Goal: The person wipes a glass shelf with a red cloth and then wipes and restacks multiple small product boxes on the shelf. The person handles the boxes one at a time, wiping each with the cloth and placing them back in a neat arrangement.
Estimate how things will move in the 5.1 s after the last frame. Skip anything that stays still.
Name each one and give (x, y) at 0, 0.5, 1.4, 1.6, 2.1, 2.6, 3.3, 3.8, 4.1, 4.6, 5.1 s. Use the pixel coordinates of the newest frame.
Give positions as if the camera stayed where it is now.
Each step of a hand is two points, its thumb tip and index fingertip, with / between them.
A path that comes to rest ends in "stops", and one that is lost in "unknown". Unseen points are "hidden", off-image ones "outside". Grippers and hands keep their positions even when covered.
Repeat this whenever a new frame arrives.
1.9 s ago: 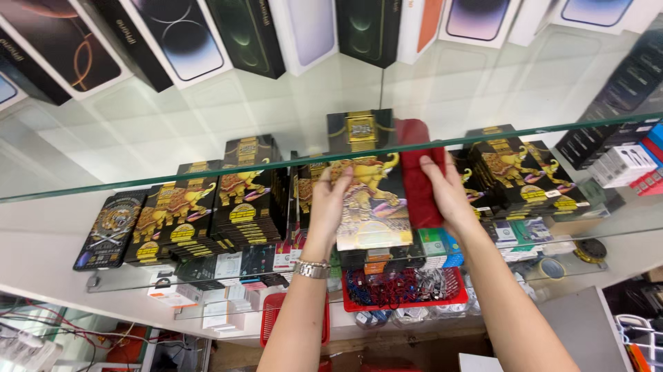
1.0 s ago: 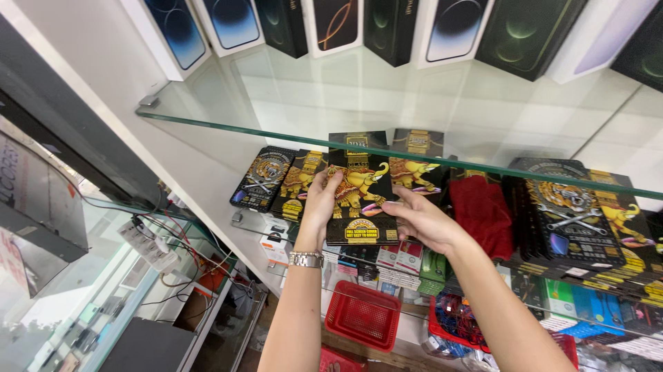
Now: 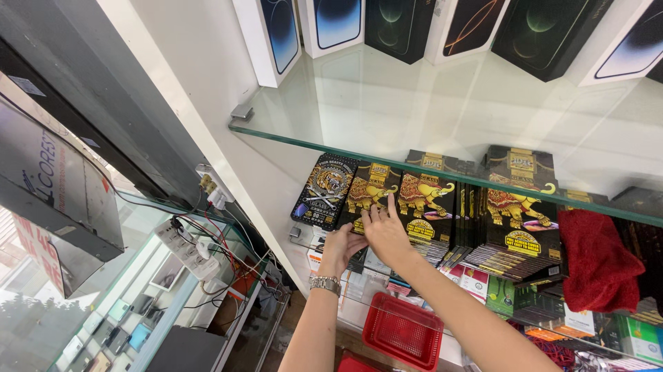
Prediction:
red cloth: (599, 260) (599, 260) (599, 260) (599, 260) (599, 260) (584, 255) outside outside outside outside outside
black tiger screen protector box: (325, 190) (326, 189) (364, 191) (369, 191) (375, 192) (389, 197) stops
left hand: (349, 222)/(359, 229) (314, 214)/(316, 227) (351, 211)/(350, 220) (344, 215)/(331, 222) (353, 197)/(345, 190) (573, 212)/(577, 205) outside/(651, 230) outside outside/(652, 204) (652, 253)/(615, 241) (644, 238)/(588, 213)
right hand: (376, 232)/(368, 208) (361, 228)/(363, 213) (367, 229)/(364, 198) (371, 227)/(371, 204) (403, 185)/(407, 167) (570, 255)/(602, 233) outside outside outside outside outside

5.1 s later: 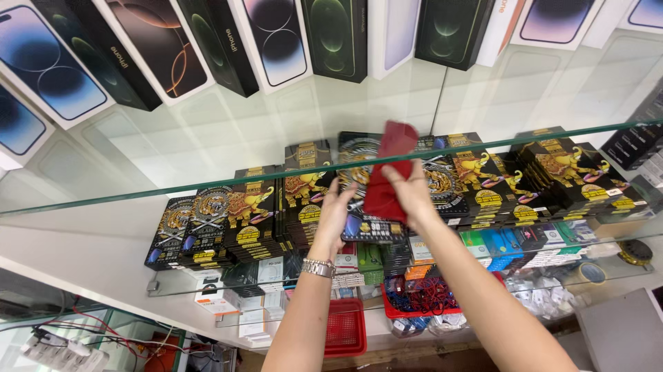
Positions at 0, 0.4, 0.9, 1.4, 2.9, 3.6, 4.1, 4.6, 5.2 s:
red cloth: (391, 170) (400, 151) (379, 175) (308, 184) (305, 194) (325, 187) (467, 191) (478, 186) (456, 178)
black tiger screen protector boxes: (367, 188) (356, 202) (352, 204) (257, 205) (198, 219) (203, 223) stops
black tiger screen protector boxes: (442, 181) (442, 181) (442, 181) (442, 181) (442, 181) (442, 181) (422, 181) (425, 179) (418, 222)
left hand: (352, 185)/(337, 179) (347, 195)/(329, 184) (342, 199)/(330, 188) (246, 208)/(246, 205) (187, 230)/(185, 225) (296, 183)/(298, 176) (412, 188)/(398, 183) (417, 176)/(405, 170) (411, 208)/(407, 192)
right hand: (386, 171)/(399, 157) (386, 157)/(406, 131) (380, 157)/(386, 149) (303, 187)/(313, 156) (210, 256)/(205, 227) (328, 180)/(345, 169) (467, 177)/(478, 169) (483, 171)/(476, 165) (451, 175)/(463, 148)

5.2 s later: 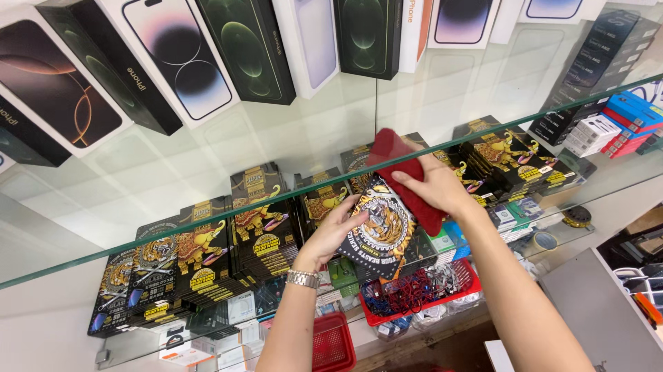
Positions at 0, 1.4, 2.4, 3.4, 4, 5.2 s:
red cloth: (404, 178) (405, 183) (379, 174) (332, 182) (332, 182) (396, 178)
black tiger screen protector boxes: (379, 224) (353, 192) (322, 214) (165, 255) (163, 255) (158, 257)
left hand: (366, 214)/(362, 197) (316, 178)/(329, 174) (283, 197)/(286, 191) (139, 264)/(134, 257) (144, 266)/(139, 260) (359, 195)/(350, 188)
right hand: (399, 176)/(407, 148) (396, 180)/(398, 165) (349, 181)/(355, 167) (177, 263)/(183, 241) (181, 299)/(170, 252) (397, 173)/(409, 158)

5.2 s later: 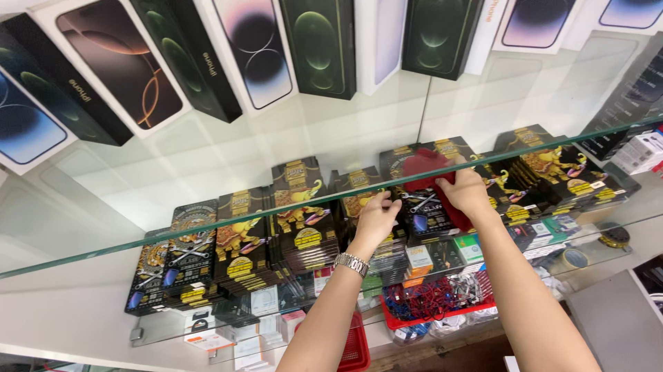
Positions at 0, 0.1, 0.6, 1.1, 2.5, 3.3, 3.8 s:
red cloth: (435, 184) (451, 175) (419, 192) (421, 170) (483, 158) (453, 204) (495, 145)
black tiger screen protector boxes: (416, 196) (421, 192) (404, 209) (445, 233) (503, 215) (442, 167) (497, 189)
left hand: (398, 198)/(387, 190) (409, 201)/(393, 199) (390, 195)/(389, 193) (441, 218)/(436, 209) (491, 199)/(482, 197) (440, 188)/(430, 180) (492, 188)/(474, 191)
right hand: (437, 179)/(450, 165) (454, 169)/(473, 163) (424, 198)/(425, 176) (435, 184)/(437, 153) (494, 176)/(504, 149) (494, 206)/(500, 175) (527, 133)/(510, 131)

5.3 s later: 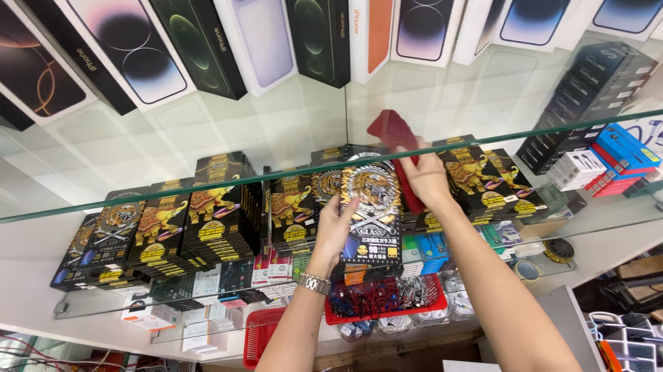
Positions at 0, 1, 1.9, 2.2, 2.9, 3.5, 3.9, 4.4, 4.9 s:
red cloth: (400, 155) (373, 186) (373, 186) (373, 186) (373, 186) (373, 186) (373, 186) (354, 183) (334, 208)
black tiger screen protector boxes: (371, 209) (200, 203) (121, 229) (110, 231) stops
black and gold elephant boxes: (161, 222) (161, 222) (161, 222) (161, 222) (161, 222) (153, 214) (173, 214) (280, 216) (339, 236)
left hand: (359, 196)/(338, 192) (177, 216)/(177, 205) (103, 239)/(102, 231) (90, 230)/(77, 222) (169, 216)/(167, 214) (124, 196)/(128, 194) (148, 213)/(162, 200) (243, 205)/(275, 202) (307, 209)/(319, 201)
right hand: (398, 153)/(408, 140) (225, 210)/(228, 194) (138, 242)/(156, 232) (141, 233)/(159, 224) (187, 261)/(161, 230) (157, 232)/(148, 211) (199, 245)/(192, 212) (340, 197)/(349, 178) (325, 232)/(322, 199)

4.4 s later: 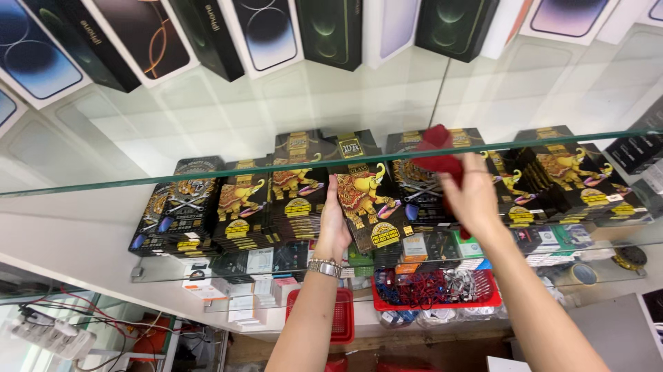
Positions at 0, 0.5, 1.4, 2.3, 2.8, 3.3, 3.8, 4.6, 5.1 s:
red cloth: (440, 163) (426, 188) (565, 184) (548, 197) (544, 177) (547, 155) (544, 195) (439, 170) (421, 179)
black and gold elephant boxes: (368, 192) (425, 218) (504, 229) (511, 208) (487, 186) (517, 208) (466, 181) (348, 190) (337, 190)
left hand: (333, 177)/(361, 177) (398, 186)/(405, 180) (512, 219)/(510, 211) (499, 177)/(508, 185) (466, 163)/(477, 161) (506, 172)/(507, 174) (451, 160)/(456, 169) (322, 175)/(338, 179) (313, 174)/(324, 182)
right hand: (440, 176)/(451, 156) (430, 212)/(428, 177) (583, 152)/(582, 164) (555, 185)/(577, 155) (548, 189)/(556, 164) (520, 170)/(537, 141) (540, 181)/(546, 162) (388, 177)/(378, 175) (406, 172)/(416, 143)

